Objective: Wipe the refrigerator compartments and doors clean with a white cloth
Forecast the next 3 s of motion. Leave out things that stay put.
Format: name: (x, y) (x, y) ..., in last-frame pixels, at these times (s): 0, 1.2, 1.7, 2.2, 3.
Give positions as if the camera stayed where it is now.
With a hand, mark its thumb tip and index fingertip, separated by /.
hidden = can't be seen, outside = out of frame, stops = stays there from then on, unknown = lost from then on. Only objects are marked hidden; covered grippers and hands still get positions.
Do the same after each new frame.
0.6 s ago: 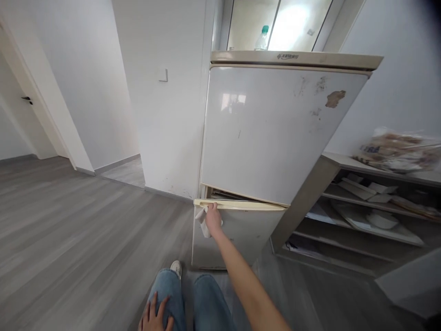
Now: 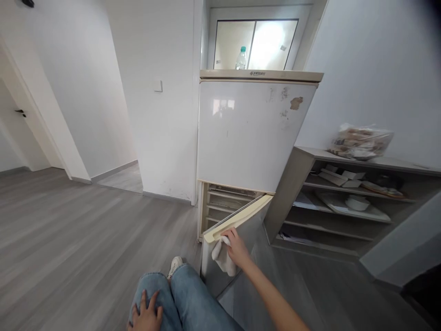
white cloth: (223, 257) (372, 293) (361, 278) (321, 270) (255, 256)
lower refrigerator door: (234, 246) (296, 275) (302, 266) (309, 264) (325, 259)
left hand: (156, 303)/(156, 292) (195, 286)/(196, 275) (198, 286)/(199, 275) (207, 279)/(209, 269) unknown
right hand: (229, 244)/(221, 237) (392, 303)/(397, 298) (369, 286)/(370, 285) unknown

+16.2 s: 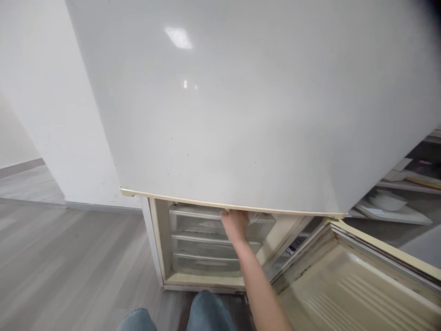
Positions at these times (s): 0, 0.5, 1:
white cloth: (251, 217) (183, 213) (262, 230)
right hand: (227, 209)/(225, 205) (182, 221)/(179, 204) (260, 228)/(256, 222)

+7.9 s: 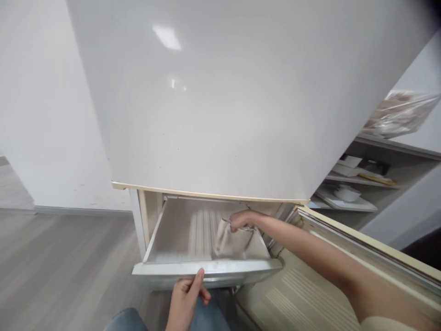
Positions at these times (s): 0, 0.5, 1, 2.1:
white cloth: hidden (172, 214) (223, 207) (193, 211)

